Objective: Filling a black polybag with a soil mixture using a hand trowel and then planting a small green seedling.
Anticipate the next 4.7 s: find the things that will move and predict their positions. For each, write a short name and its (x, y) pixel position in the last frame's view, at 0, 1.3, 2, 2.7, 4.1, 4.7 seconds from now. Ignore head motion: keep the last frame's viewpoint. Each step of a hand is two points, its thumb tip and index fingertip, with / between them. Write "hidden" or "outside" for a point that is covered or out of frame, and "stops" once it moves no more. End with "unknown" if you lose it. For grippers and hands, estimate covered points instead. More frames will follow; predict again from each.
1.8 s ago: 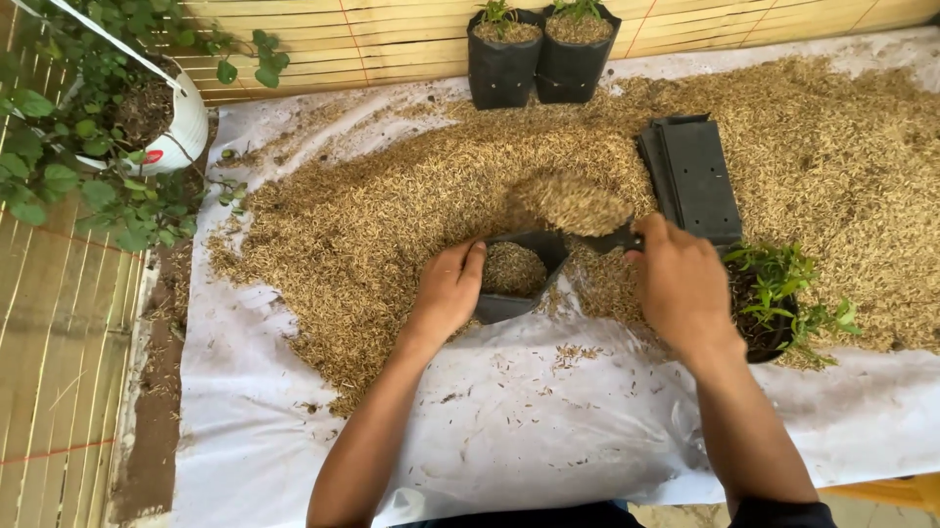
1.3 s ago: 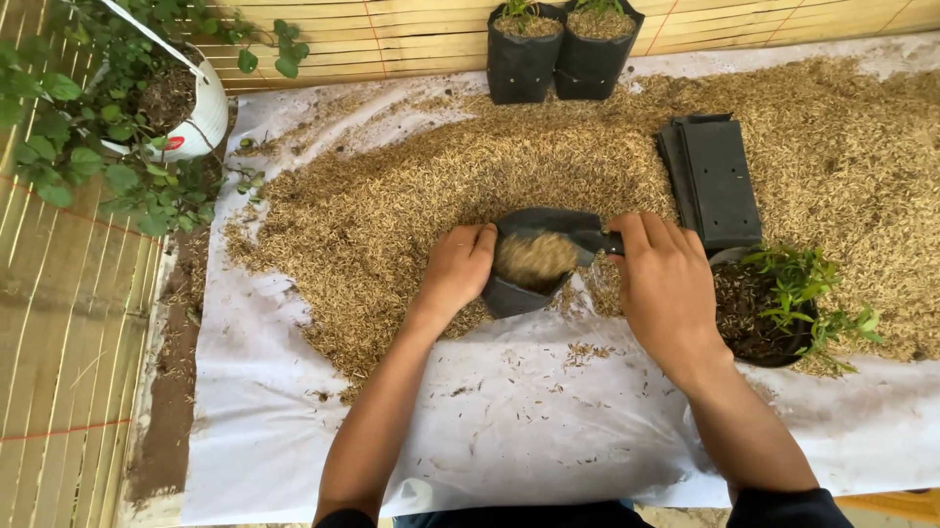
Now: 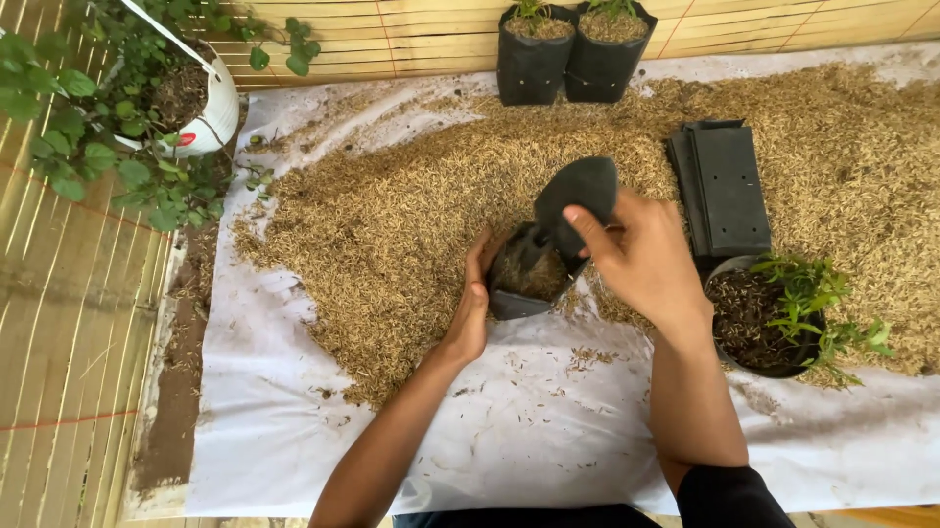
black hand trowel: (566, 208) (560, 201) (596, 241) (531, 229) (586, 255) (560, 233)
left hand: (479, 279)/(495, 222) (527, 324)/(482, 235) (530, 326)/(491, 238) (535, 330)/(494, 239) (542, 305)/(537, 303) (551, 326)/(483, 237)
right hand: (580, 213)/(568, 203) (557, 200)/(564, 215) (598, 241)/(592, 252) (526, 231)/(530, 245) (583, 260)/(587, 270) (540, 267)/(540, 250)

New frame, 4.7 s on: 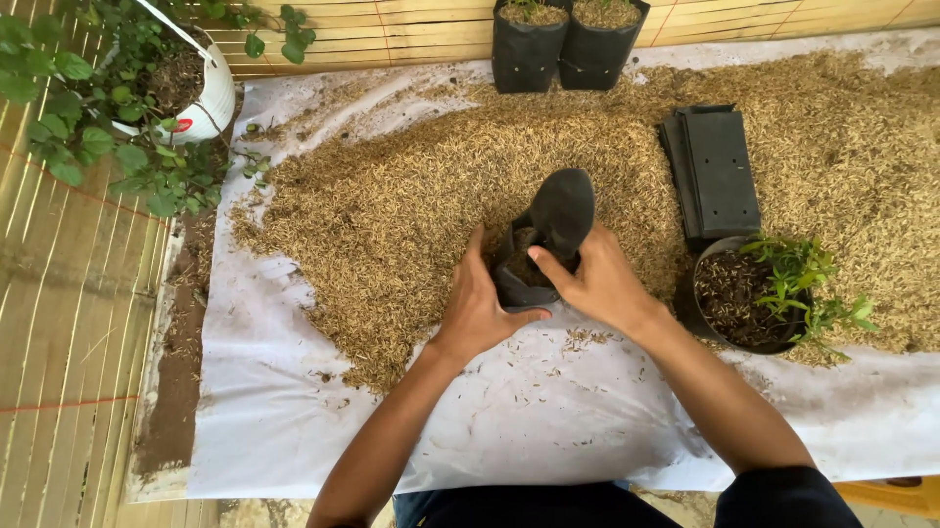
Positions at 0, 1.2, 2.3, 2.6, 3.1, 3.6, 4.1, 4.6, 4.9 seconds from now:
black hand trowel: (558, 220) (519, 297) (583, 246) (608, 266) (597, 293) (635, 288) (626, 241) (601, 253) (597, 207)
open black polybag with soil mix: (526, 267) (379, 263) (457, 259) (475, 258) (485, 265) (548, 255) (544, 251) (535, 257) (544, 250)
left hand: (550, 313)/(482, 225) (424, 300)/(299, 251) (484, 305)/(388, 241) (498, 305)/(415, 235) (502, 309)/(425, 234) (546, 306)/(491, 218) (546, 312)/(493, 220) (520, 300)/(475, 226) (527, 296)/(479, 226)
right hand: (538, 253)/(538, 236) (560, 310)/(532, 300) (607, 267)/(591, 243) (624, 296)/(628, 271) (626, 324)/(619, 309) (658, 329)/(650, 296) (658, 279)/(649, 249) (657, 266)/(644, 228) (659, 204)/(639, 179)

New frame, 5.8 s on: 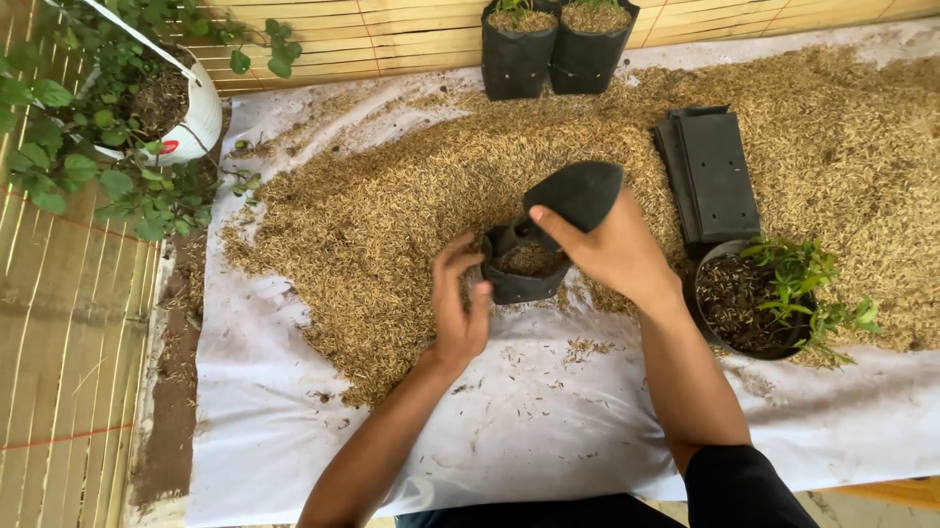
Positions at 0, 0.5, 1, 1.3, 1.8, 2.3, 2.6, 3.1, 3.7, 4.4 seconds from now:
black hand trowel: (561, 205) (573, 203) (568, 195) (566, 197) (571, 189) (593, 202) (589, 199) (565, 203) (549, 198) (570, 194)
left hand: (484, 273)/(488, 257) (482, 277)/(466, 227) (512, 293)/(492, 234) (516, 289)/(507, 249) (530, 297)/(515, 247) (514, 285)/(511, 260) (508, 281)/(507, 257) (505, 279)/(511, 277) (509, 281)/(514, 284) (527, 313)/(477, 234)
right hand: (543, 210)/(541, 198) (548, 203)/(567, 241) (552, 198)/(560, 202) (548, 208)/(557, 208) (551, 188)/(558, 204) (573, 208)/(591, 237) (571, 201)/(606, 241) (541, 206)/(584, 251) (527, 195)/(554, 239) (551, 188)/(576, 234)

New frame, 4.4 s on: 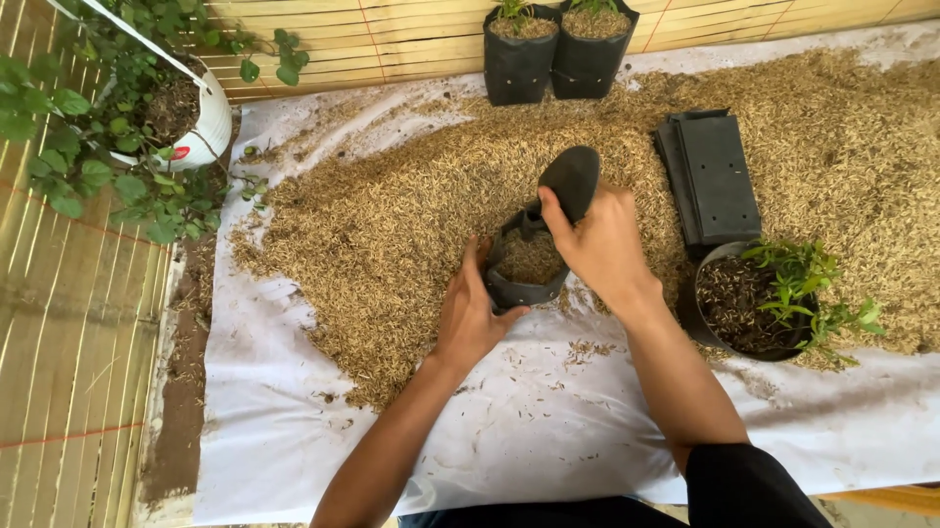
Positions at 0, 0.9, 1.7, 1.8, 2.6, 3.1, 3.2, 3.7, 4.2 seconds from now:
black hand trowel: (562, 192) (534, 217) (562, 187) (567, 187) (592, 234) (560, 233) (563, 222) (543, 202) (583, 198)
left hand: (525, 312)/(473, 234) (530, 309)/(487, 243) (525, 309)/(479, 240) (526, 309)/(480, 241) (526, 310)/(486, 246) stops
right hand: (543, 187)/(569, 232) (508, 217)/(549, 259) (540, 182)/(568, 229) (546, 182)/(570, 231) (565, 227)/(614, 280) (529, 227)/(551, 255) (537, 218)/(553, 247) (523, 202)/(536, 223) (560, 196)/(589, 239)

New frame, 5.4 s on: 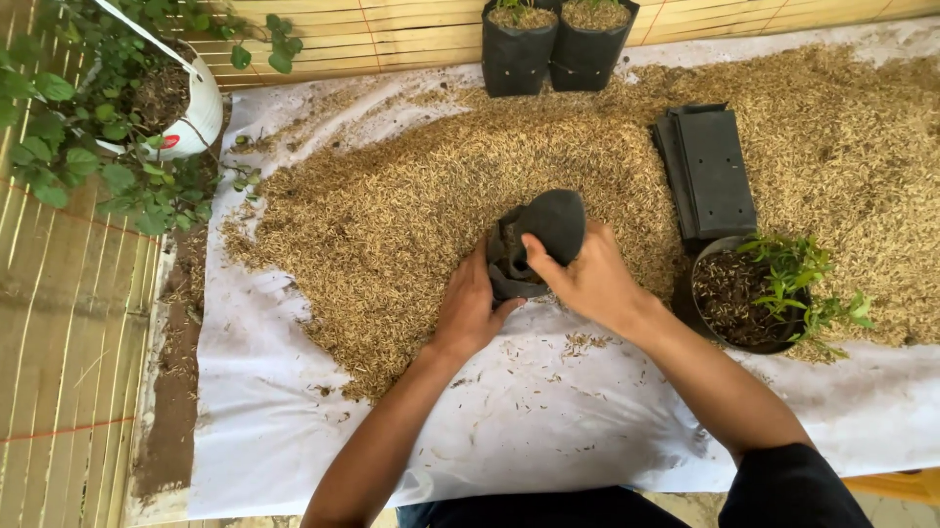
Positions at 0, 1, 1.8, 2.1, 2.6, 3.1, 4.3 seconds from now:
black hand trowel: (549, 232) (561, 200) (546, 190) (545, 178) (586, 182) (577, 171) (577, 198)
right hand: (520, 237)/(559, 271) (539, 195)/(571, 248) (528, 195)/(528, 200) (516, 171)/(548, 219) (561, 178)/(592, 228) (550, 169)/(583, 213) (553, 191)/(592, 246)

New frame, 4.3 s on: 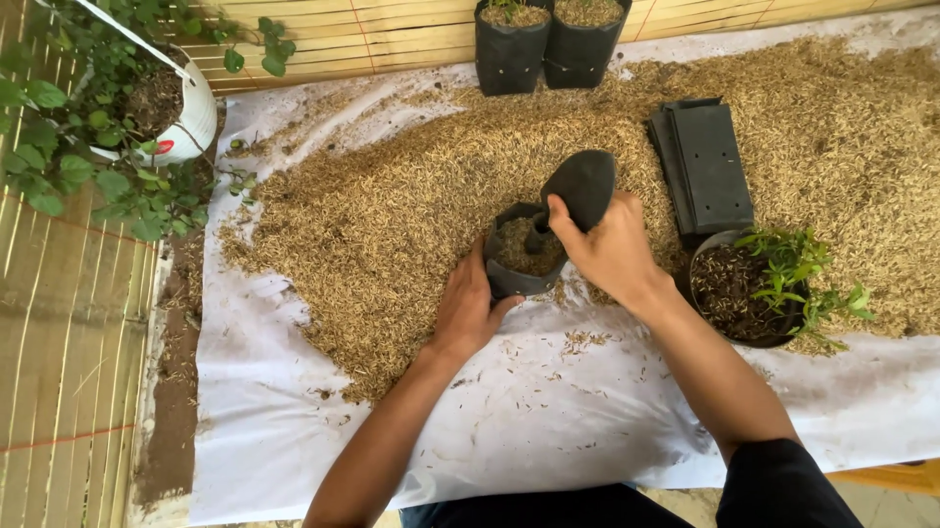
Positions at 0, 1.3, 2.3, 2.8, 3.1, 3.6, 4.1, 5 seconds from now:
black hand trowel: (573, 197) (577, 210) (623, 302) (587, 231) (613, 209) (623, 276) (617, 219) (600, 160)
right hand: (549, 190)/(588, 244) (546, 227)/(540, 215) (640, 344)/(665, 323) (586, 255)/(604, 253) (629, 249)/(655, 225) (639, 300)/(666, 301) (635, 254)/(651, 234) (553, 222)/(545, 195)

